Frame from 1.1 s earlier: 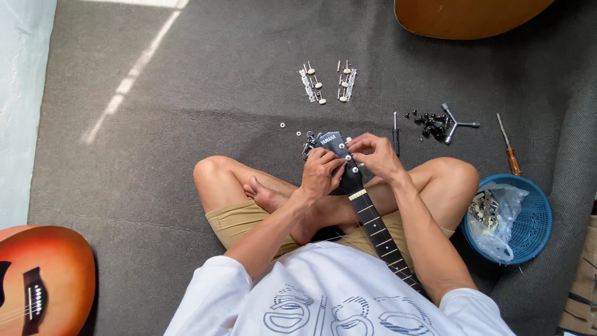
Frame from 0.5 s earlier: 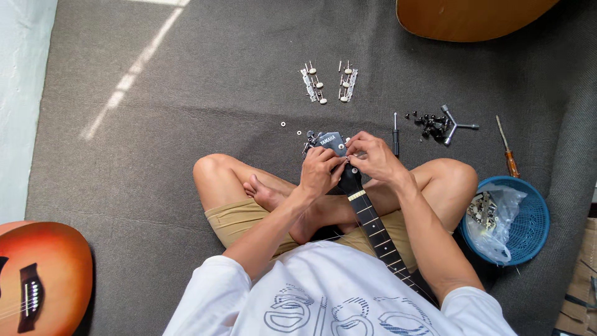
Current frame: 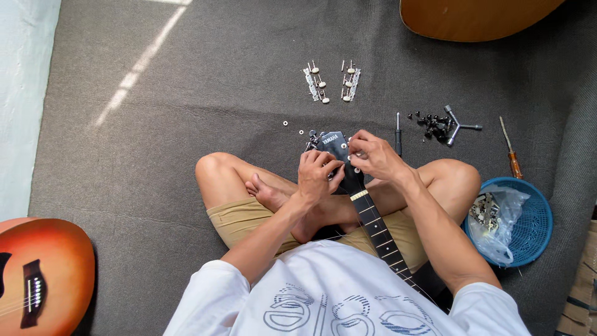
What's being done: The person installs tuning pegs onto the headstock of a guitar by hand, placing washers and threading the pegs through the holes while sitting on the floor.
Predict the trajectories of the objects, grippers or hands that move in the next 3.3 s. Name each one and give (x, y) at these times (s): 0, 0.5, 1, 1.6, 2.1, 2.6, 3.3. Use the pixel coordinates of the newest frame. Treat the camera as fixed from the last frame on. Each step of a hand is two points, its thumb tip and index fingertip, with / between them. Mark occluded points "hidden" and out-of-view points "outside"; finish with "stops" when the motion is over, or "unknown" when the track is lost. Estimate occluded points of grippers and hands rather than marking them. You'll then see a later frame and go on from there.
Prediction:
left hand: (344, 164)/(342, 164) (350, 162)/(348, 164) (350, 159)/(350, 162) (349, 159)/(349, 158) (352, 152)/(354, 152) (324, 169)/(321, 161) (338, 148)/(331, 142)
right hand: (351, 157)/(353, 155) (353, 151)/(353, 148) (355, 154)/(355, 153) (365, 145)/(367, 143) (351, 140)/(348, 142) (401, 180)/(395, 176) (366, 187)/(368, 183)

